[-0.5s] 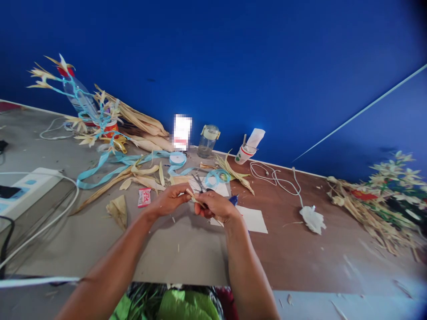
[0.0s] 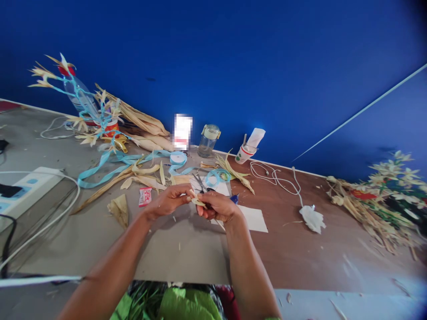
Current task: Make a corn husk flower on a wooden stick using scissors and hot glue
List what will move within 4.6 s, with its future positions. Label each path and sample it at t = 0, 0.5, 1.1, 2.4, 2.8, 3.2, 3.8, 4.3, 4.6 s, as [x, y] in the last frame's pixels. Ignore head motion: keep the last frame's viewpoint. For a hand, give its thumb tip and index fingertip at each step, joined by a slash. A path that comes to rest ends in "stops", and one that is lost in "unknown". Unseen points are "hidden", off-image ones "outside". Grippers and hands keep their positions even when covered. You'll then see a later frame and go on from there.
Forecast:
thin wooden stick: [209, 210] [214, 210] [206, 214] [195, 203] [181, 195] stops
small corn husk flower: [193, 196] [186, 182] [189, 180] [185, 175] [183, 174] [183, 177] [180, 174] [167, 168] [167, 167]
left hand: [193, 198]/[193, 204] [187, 187]/[185, 192] [187, 183]/[187, 184] [184, 180]/[182, 180] [183, 180]/[181, 179] [185, 181]/[184, 182] [181, 179]/[180, 180] [170, 171]/[169, 174] [171, 171]/[168, 173]
right hand: [196, 194]/[199, 214] [206, 180]/[201, 198] [196, 181]/[190, 196] [204, 176]/[203, 181] [200, 181]/[200, 176] [190, 189]/[183, 179] [187, 191]/[183, 177] [203, 184]/[196, 181] [200, 185]/[194, 182]

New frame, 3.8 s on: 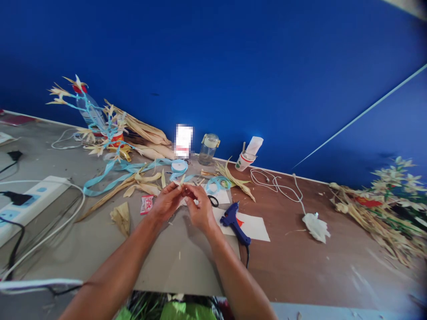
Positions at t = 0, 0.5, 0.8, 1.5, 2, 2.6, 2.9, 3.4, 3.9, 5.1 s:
small corn husk flower: [181, 182] [169, 176] [169, 175] [165, 173] [156, 168] [161, 170] [174, 177] [181, 180] stops
left hand: [182, 187]/[181, 187] [172, 179]/[170, 182] [172, 179]/[170, 181] [170, 178]/[166, 178] [162, 173]/[159, 175] [166, 178]/[164, 178] [177, 183]/[176, 183] [184, 186]/[185, 188] [187, 188]/[187, 189] [185, 186]/[183, 190]
right hand: [188, 198]/[184, 184] [203, 192]/[197, 188] [200, 193]/[195, 189] [192, 209]/[192, 208] [187, 198]/[186, 194] [180, 190]/[178, 192] [188, 191]/[188, 193] [191, 190]/[193, 193] [191, 190]/[192, 193] [202, 190]/[199, 192]

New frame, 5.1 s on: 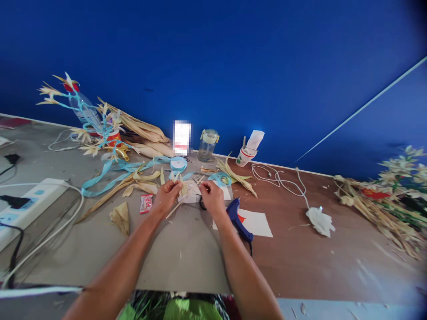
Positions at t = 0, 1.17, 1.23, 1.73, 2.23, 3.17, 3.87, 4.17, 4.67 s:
small corn husk flower: [177, 180] [187, 186] [186, 186] [181, 184] [182, 182] [180, 182] [182, 182] [188, 186] [190, 187]
left hand: [184, 184]/[182, 188] [194, 194]/[189, 196] [193, 193]/[189, 195] [189, 189]/[186, 192] [188, 186]/[189, 193] [191, 190]/[187, 192] [192, 192]/[187, 194] [192, 193]/[187, 195] [193, 195]/[190, 199]
right hand: [201, 187]/[199, 189] [199, 183]/[199, 188] [199, 183]/[199, 188] [201, 183]/[201, 182] [202, 186]/[201, 185] [188, 192]/[194, 193] [192, 192]/[196, 193] [191, 193]/[195, 195] [191, 196]/[195, 200]

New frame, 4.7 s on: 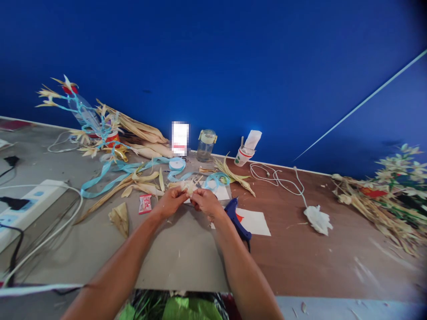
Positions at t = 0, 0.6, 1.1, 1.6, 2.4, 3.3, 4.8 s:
black-handled scissors: [198, 200] [198, 200] [198, 200] [198, 200] [202, 196] [203, 193] [192, 187]
small corn husk flower: [188, 188] [188, 191] [183, 188] [183, 188] [180, 183] stops
right hand: [189, 196]/[194, 200] [191, 200]/[196, 200] [212, 182]/[216, 186] [219, 177]/[220, 182] [204, 200]/[208, 195] [211, 199]/[209, 193] [190, 194]/[193, 187]

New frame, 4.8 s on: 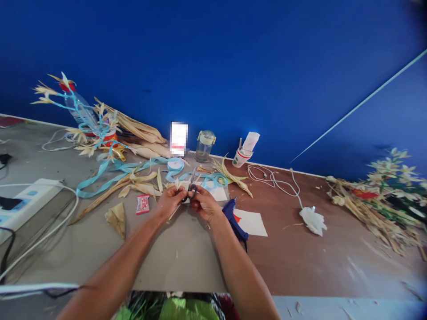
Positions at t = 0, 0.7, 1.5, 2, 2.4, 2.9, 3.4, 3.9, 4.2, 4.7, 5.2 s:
black-handled scissors: [191, 188] [200, 187] [187, 196] [185, 195] [181, 195] [180, 194] [179, 193] [179, 194] [183, 192] [202, 183] [208, 181]
small corn husk flower: [178, 185] [169, 181] [164, 181] [165, 181] [165, 180] [167, 181] [167, 181] [166, 181] [165, 180] [179, 189] [179, 187]
left hand: [189, 190]/[185, 195] [180, 185]/[176, 191] [176, 185]/[172, 192] [177, 185]/[174, 190] [177, 183]/[174, 191] [178, 184]/[176, 191] [179, 185]/[177, 191] [179, 185]/[176, 191] [178, 184]/[175, 189] [189, 195]/[183, 200] [187, 195]/[183, 199]
right hand: [189, 194]/[192, 187] [202, 186]/[195, 187] [187, 197]/[181, 201] [183, 197]/[180, 200] [176, 199]/[175, 200] [177, 197]/[174, 201] [176, 196]/[176, 203] [174, 198]/[174, 200] [179, 197]/[178, 197] [193, 189]/[196, 181] [200, 185]/[204, 179]

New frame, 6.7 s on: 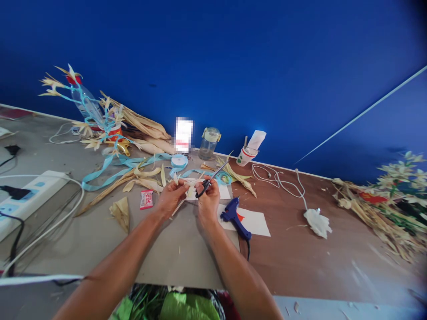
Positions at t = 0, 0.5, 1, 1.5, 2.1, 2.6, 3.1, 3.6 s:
black-handled scissors: [210, 180] [209, 183] [198, 187] [183, 195] stops
small corn husk flower: [177, 180] [178, 180] [165, 175] [161, 172] stops
left hand: [191, 185]/[187, 188] [191, 186]/[189, 187] [181, 179]/[175, 183] [175, 174]/[167, 182] stops
right hand: [198, 184]/[204, 179] [199, 184]/[205, 179] [188, 190]/[192, 184] [175, 201]/[177, 195] [174, 202]/[175, 197] [175, 201]/[176, 198] stops

